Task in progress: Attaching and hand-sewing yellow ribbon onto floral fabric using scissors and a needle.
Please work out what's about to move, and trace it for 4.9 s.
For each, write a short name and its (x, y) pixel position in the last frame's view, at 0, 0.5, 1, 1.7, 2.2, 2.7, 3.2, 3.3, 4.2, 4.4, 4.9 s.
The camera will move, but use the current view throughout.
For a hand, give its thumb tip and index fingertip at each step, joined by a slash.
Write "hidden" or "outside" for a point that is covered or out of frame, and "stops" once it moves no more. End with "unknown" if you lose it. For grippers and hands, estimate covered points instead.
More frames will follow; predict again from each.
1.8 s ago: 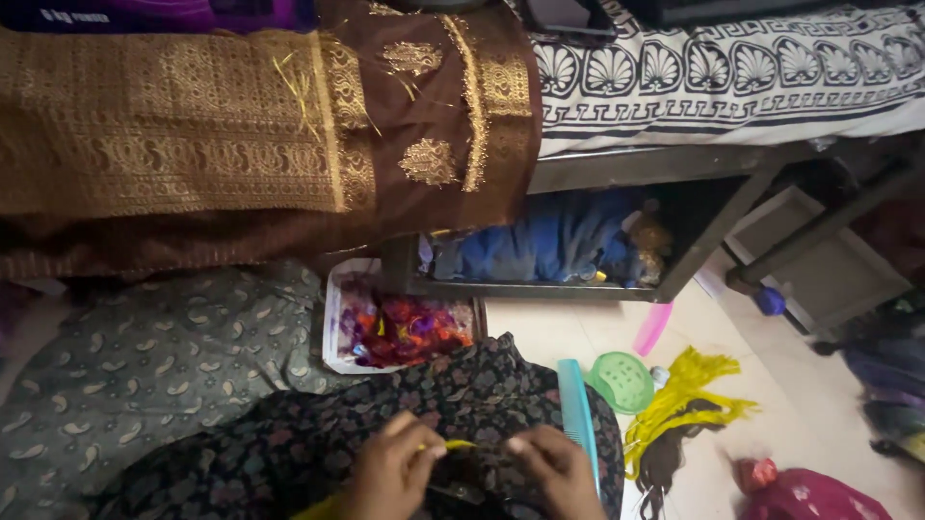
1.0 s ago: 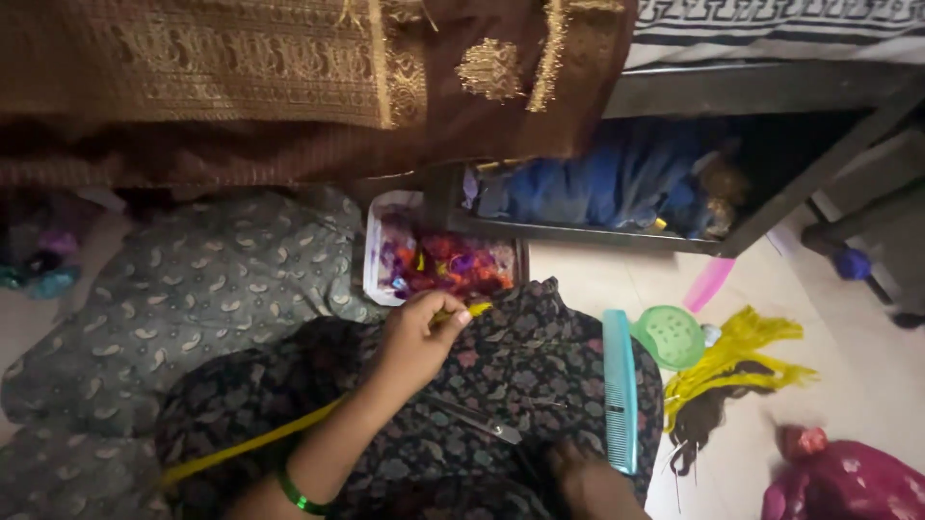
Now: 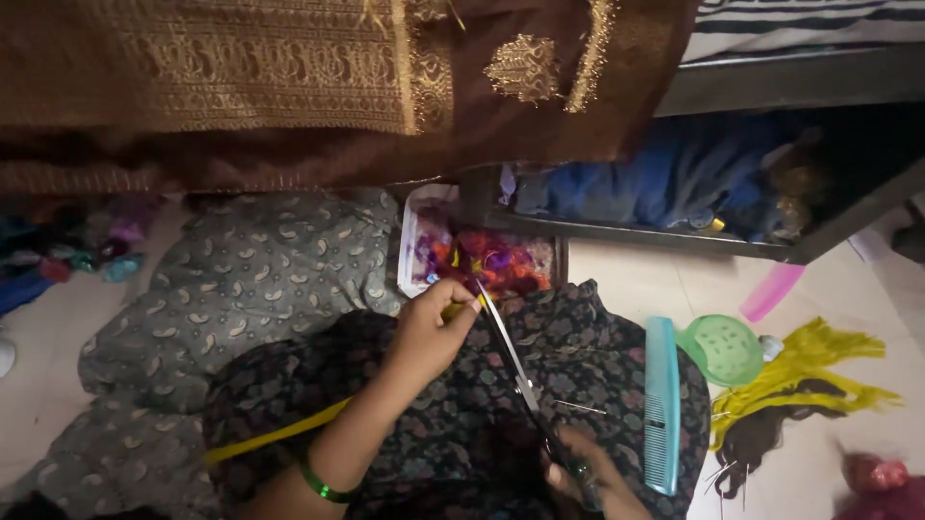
yellow thread bundle: (318, 419) (436, 299) (291, 429) (371, 393) (355, 411) (529, 412) (481, 420) (389, 438) (333, 445) (332, 444) (329, 451)
black-handled scissors: (526, 390) (549, 415) (540, 423) (559, 473) hidden hidden hidden hidden hidden hidden hidden
sewing needle: (581, 407) (581, 407) (581, 407) (581, 407) (556, 394) (531, 381) (526, 384) (521, 387) hidden hidden (518, 404)
left hand: (476, 304)/(467, 305) (448, 301)/(443, 305) (473, 324)/(474, 331) (446, 332)/(447, 337) (465, 364)/(466, 368) (516, 415)/(516, 417) (509, 427)/(509, 419) (502, 423)/(502, 411) (503, 386)/(507, 377) stops
right hand: (548, 469)/(544, 451) (570, 501)/(576, 470) (581, 512)/(577, 466) outside/(605, 502) (576, 422)/(574, 411) (530, 428)/(521, 390) (523, 412)/(526, 412) (521, 411)/(524, 412) (522, 415)/(525, 406) (536, 423)/(536, 412) (526, 428)/(530, 401)

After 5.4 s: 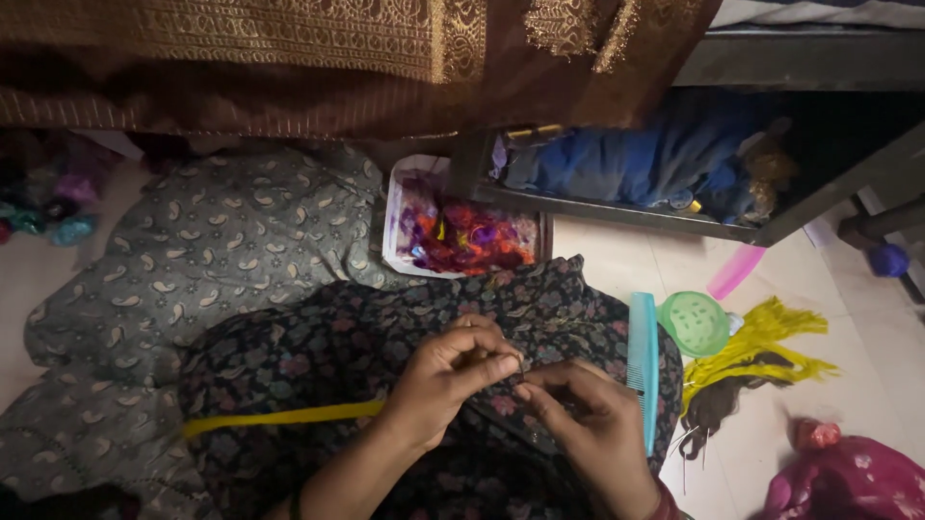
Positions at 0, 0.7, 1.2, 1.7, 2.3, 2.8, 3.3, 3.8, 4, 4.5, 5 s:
yellow thread bundle: (332, 413) (332, 411) (332, 423) (355, 429) (593, 331) (510, 216) (545, 132) (566, 112) (672, 89) (569, 249) (560, 268)
sewing needle: (522, 374) (523, 389) hidden hidden hidden (588, 180) (645, 60) (736, 89) (769, 99) (844, 123) hidden
left hand: (510, 365)/(509, 364) (514, 382)/(518, 369) (522, 405)/(518, 399) (526, 404)/(523, 391) (513, 402)/(508, 391) (570, 81)/(599, 112) outside outside/(636, 14) (600, 182)/(604, 210) (429, 273)/(441, 298) (429, 300)/(432, 292)
right hand: (526, 393)/(529, 384) (526, 407)/(528, 395) (546, 396)/(537, 380) (550, 376)/(539, 360) (741, 258)/(732, 258) (465, 315)/(456, 312) (674, 72)/outside outside outside (827, 136)/(810, 134) (820, 172)/(804, 164)

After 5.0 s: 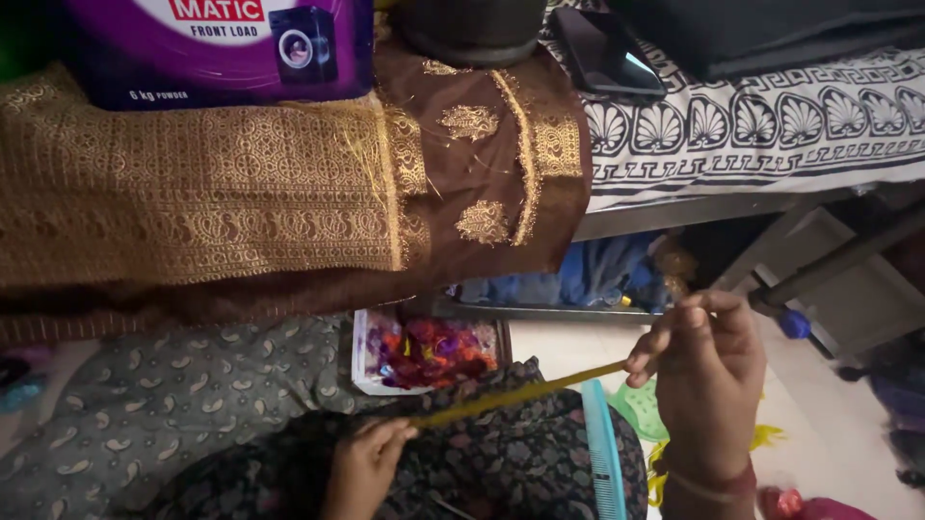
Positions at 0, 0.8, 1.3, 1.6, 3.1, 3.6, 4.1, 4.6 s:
yellow thread bundle: (517, 394) (454, 439) (533, 421) (594, 415) (551, 473) (531, 470) (509, 474) (516, 464)
turquoise comb: (603, 451) (603, 451) (603, 451) (616, 470) (644, 414) (628, 416) (641, 412) (646, 410)
left hand: (401, 431)/(403, 421) (466, 466)/(467, 454) (476, 368)/(493, 354) (527, 347)/(545, 356) (491, 506)/(497, 514) (447, 499)/(451, 514) (412, 491)/(418, 503) (419, 496)/(424, 507)
right hand: (696, 313)/(684, 305) (475, 453)/(469, 443) (595, 479)/(588, 482) (620, 498)/(620, 489) (645, 445)/(645, 446) (638, 461)/(643, 458) (635, 463)/(640, 458) (631, 466)/(641, 455)

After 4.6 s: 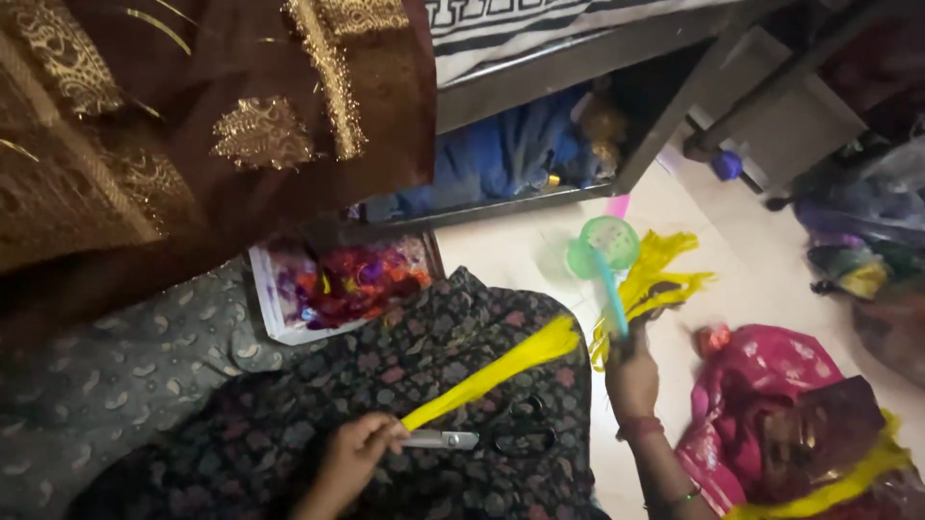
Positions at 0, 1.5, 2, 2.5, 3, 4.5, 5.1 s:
yellow thread bundle: (488, 377) (475, 373) hidden hidden hidden outside outside
turquoise comb: (611, 296) (569, 322) (470, 425) (453, 444) stops
brown thread bundle: (656, 355) (656, 355) (656, 355) (656, 355) (665, 355) (475, 341) (532, 294)
right hand: (602, 353)/(610, 340) (602, 392)/(601, 383) (540, 406)/(536, 382) (666, 383)/(677, 392) (676, 399)/(679, 398) (553, 243)/(550, 234) (597, 172)/(605, 160)

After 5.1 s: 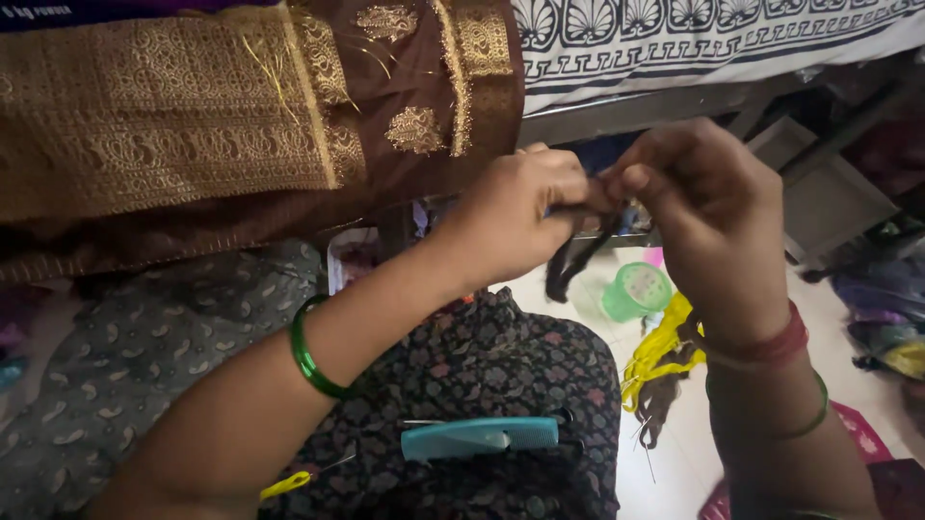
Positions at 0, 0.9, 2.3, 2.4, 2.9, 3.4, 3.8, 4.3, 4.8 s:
turquoise comb: (480, 438) (480, 438) (562, 362) (574, 363) (559, 370) (601, 359) (631, 364) (475, 409) (475, 409)
brown thread bundle: (581, 253) (583, 255) (514, 405) (518, 400) (516, 403) (519, 392) (493, 385) (477, 364) (442, 318)
left hand: (583, 223)/(602, 207) (628, 190)/(637, 178) (437, 434)/(440, 434) (435, 433)/(439, 432) (427, 430)/(431, 428) (422, 428)/(424, 427) (389, 399)/(391, 398) (439, 361)/(443, 351) (442, 356)/(448, 348)
right hand: (635, 170)/(642, 161) (543, 391)/(536, 372) (615, 415)/(617, 407) (607, 422)/(606, 404) (614, 412)/(617, 401) (629, 413)/(630, 407) (633, 406)/(639, 398) (505, 387)/(491, 351) (471, 340)/(466, 322)

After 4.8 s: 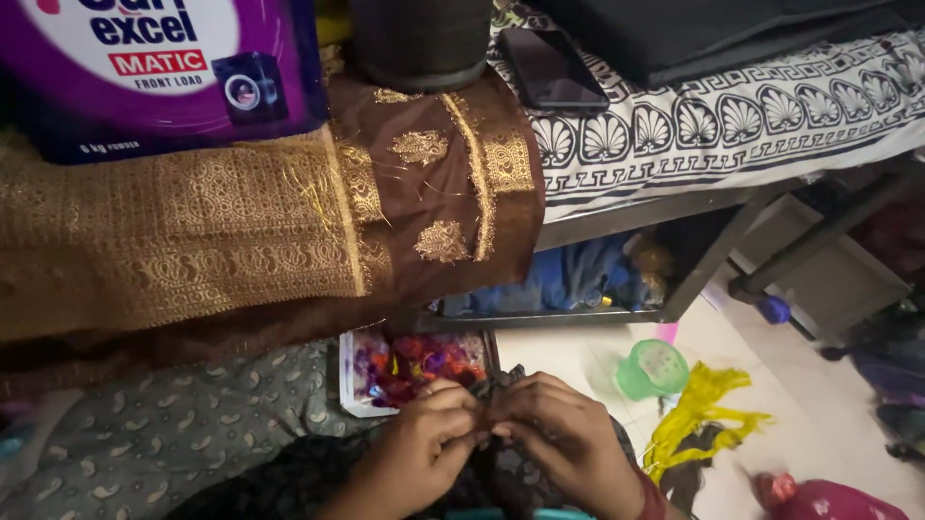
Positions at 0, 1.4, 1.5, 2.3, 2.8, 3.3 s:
brown thread bundle: (486, 426) (535, 342) (533, 341) (538, 342) hidden hidden
left hand: (471, 444)/(477, 436) (527, 326)/(524, 314) (524, 330)/(523, 319) (528, 333)/(527, 322) (522, 328)/(537, 328) (516, 311)/(532, 315)
right hand: (504, 433)/(499, 416) (548, 328)/(542, 321) (547, 330)/(543, 324) (547, 330)/(543, 326) (564, 309)/(566, 293) (537, 322)/(537, 314)

